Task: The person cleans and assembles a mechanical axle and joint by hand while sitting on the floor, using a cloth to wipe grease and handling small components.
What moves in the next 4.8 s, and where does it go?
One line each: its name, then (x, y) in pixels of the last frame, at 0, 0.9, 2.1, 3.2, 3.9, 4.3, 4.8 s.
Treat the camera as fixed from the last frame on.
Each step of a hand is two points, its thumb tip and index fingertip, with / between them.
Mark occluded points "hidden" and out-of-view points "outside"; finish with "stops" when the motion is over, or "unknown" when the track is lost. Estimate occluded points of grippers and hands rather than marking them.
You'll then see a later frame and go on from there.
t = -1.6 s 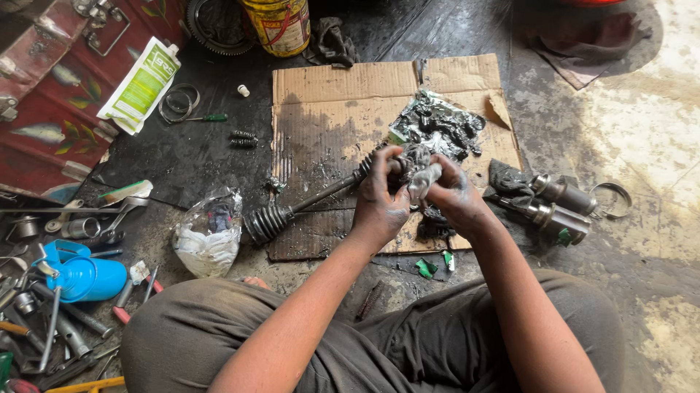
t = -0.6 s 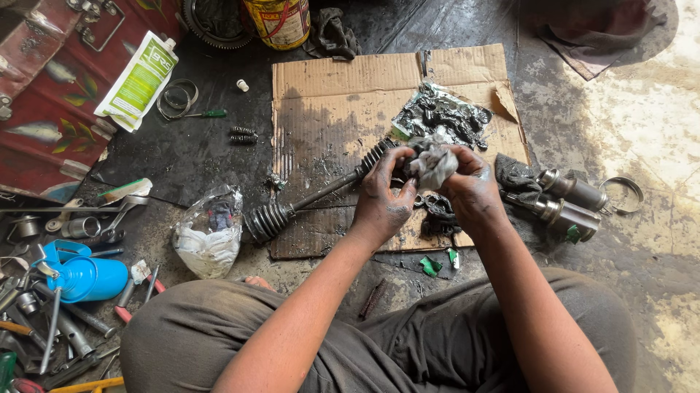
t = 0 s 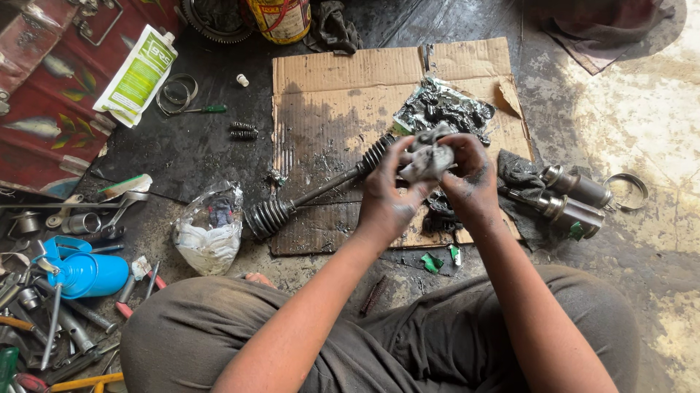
grease-stained white cloth: (428, 156) (419, 165) (425, 149) (430, 170) (424, 160) (435, 166) (429, 170)
left hand: (437, 182)/(414, 142) (415, 183)/(413, 147) (439, 189)/(455, 178) (415, 172)/(418, 148) (412, 174)/(417, 175) (422, 172)/(423, 168) (412, 166)/(412, 172)
right hand: (435, 169)/(440, 146) (431, 183)/(433, 171) (440, 167)/(449, 137) (445, 175)/(444, 144) (427, 186)/(447, 162) (453, 171)/(456, 149) (448, 171)/(440, 157)

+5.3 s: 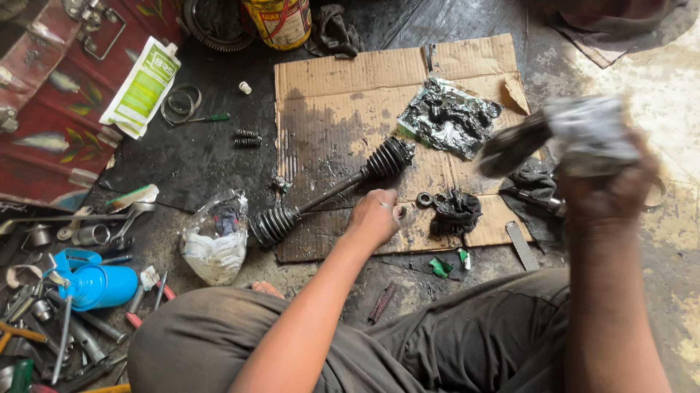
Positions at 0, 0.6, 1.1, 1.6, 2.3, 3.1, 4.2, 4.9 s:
axle shaft with ribbed rubber boots: (331, 193) (339, 203) (357, 203) (328, 212) (337, 212) (320, 217) (313, 214) (320, 209)
grease-stained white cloth: (569, 133) (617, 123) (470, 146) (421, 187) (440, 206) (436, 192) (434, 190) (436, 185)
left hand: (406, 216)/(392, 206) (409, 188)/(386, 127) (408, 200)/(403, 136) (401, 234)/(404, 116) (410, 236)/(434, 143) (406, 219)/(425, 126) (414, 228)/(434, 135) (414, 219)/(433, 125)
right hand: (632, 124)/(604, 96) (657, 124)/(695, 69) (491, 163)/(507, 91) (433, 215)/(408, 183) (434, 222)/(426, 172) (433, 208)/(432, 167) (439, 196)/(441, 159) (452, 201)/(444, 163)

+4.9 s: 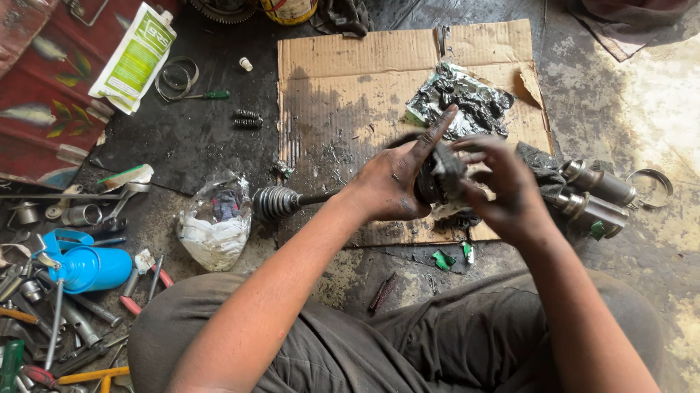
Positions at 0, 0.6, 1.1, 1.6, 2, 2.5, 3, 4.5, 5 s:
grease-stained white cloth: (450, 172) (451, 175) (435, 189) (444, 202) (447, 191) (450, 185) (478, 194) (450, 218) (444, 208)
left hand: (424, 206)/(450, 113) (427, 197)/(444, 146) (411, 218)/(442, 115) (411, 218)/(448, 137) (412, 218)/(450, 114) (416, 209)/(448, 106) (412, 209)/(439, 100) (414, 240)/(453, 122) (389, 207)/(439, 185)
right hand: (464, 188)/(459, 150) (443, 176)/(442, 150) (445, 201)/(435, 174) (442, 183)/(433, 176) (435, 209)/(438, 181) (455, 200)/(450, 149) (495, 175)/(500, 169) (467, 198)/(440, 171) (458, 217)/(432, 170)

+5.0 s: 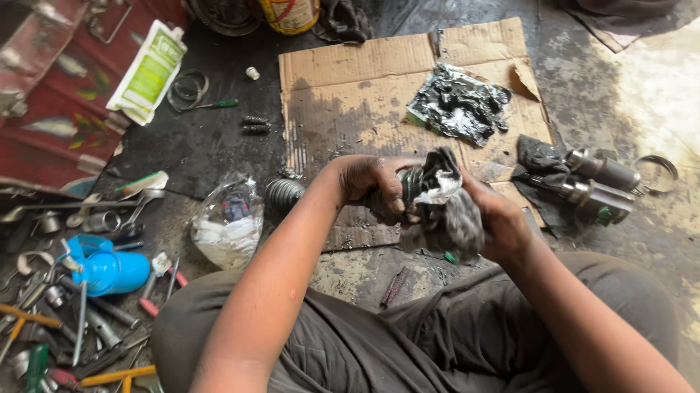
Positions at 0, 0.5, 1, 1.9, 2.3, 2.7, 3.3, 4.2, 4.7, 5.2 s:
axle shaft with ribbed rubber boots: (345, 196) (342, 210) (353, 199) (350, 189) (358, 190) (362, 193) (370, 187) (373, 187) (376, 194) (373, 184)
grease-stained white cloth: (448, 202) (446, 220) (453, 207) (447, 184) (456, 175) (469, 183) (508, 171) (458, 217) (471, 218) (455, 217)
left hand: (395, 202)/(443, 180) (419, 241)/(448, 159) (448, 209)/(446, 148) (430, 196)/(453, 123) (439, 186)/(458, 117) (444, 206)/(467, 130) (467, 197)/(448, 117) (461, 191)/(495, 184) (449, 233)/(469, 162) (452, 169)/(453, 155)
right hand: (463, 210)/(436, 166) (442, 227)/(439, 173) (457, 201)/(441, 175) (451, 191)/(455, 169) (445, 178)/(455, 154) (470, 152)/(465, 157) (525, 153)/(499, 148) (449, 192)/(438, 196) (468, 214)/(460, 144) (453, 192)/(437, 192)

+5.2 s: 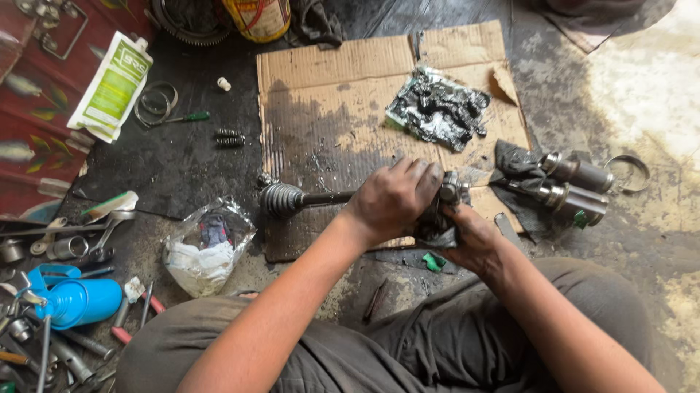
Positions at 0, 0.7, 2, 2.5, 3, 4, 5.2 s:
axle shaft with ribbed rubber boots: (352, 198) (334, 172) (347, 188) (353, 184) (339, 199) (343, 192) (316, 170)
grease-stained white cloth: (437, 227) (459, 162) (452, 167) stops
left hand: (432, 179)/(431, 165) (409, 194)/(400, 130) (418, 199)/(430, 166) (422, 196)/(423, 164) (404, 213)/(407, 174) (420, 187)/(408, 156) (394, 154)/(362, 115)
right hand: (434, 200)/(419, 201) (441, 207)/(451, 157) (436, 213)/(424, 157) (426, 230)/(411, 209) (421, 228)/(408, 201) (424, 222)/(411, 209) (416, 221)/(418, 163)

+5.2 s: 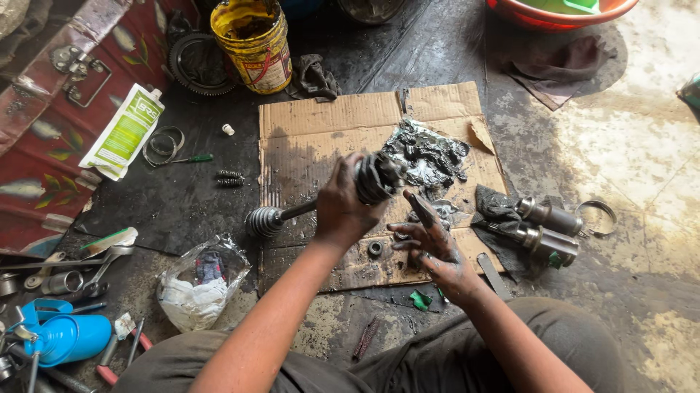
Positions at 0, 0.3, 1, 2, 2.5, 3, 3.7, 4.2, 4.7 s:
axle shaft with ribbed rubber boots: (314, 203) (283, 200) (276, 187) (267, 196) (272, 196) (270, 203) (277, 206) (275, 209) (292, 222)
grease-stained white cloth: (441, 210) (425, 215) (420, 210) (420, 210) (433, 216) (428, 219) (437, 222) (470, 223) (452, 236)
black greasy rag: (416, 257) (416, 257) (416, 257) (416, 257) (416, 257) (424, 251) (438, 248) (461, 238) (450, 244)
left hand: (387, 189)/(358, 154) (349, 159)/(314, 132) (346, 146)/(313, 116) (335, 150)/(302, 120) (338, 152)/(303, 119) (338, 155)/(308, 124) (349, 166)/(318, 128) (348, 167)/(316, 131) (366, 221)/(336, 165)
right hand: (408, 254)/(410, 199) (446, 223)/(434, 201) (440, 196)/(431, 173) (471, 201)/(467, 171) (442, 224)/(445, 218) (437, 242)/(439, 237) (452, 237)/(455, 224) (494, 233)/(497, 216) (463, 221)/(464, 190)

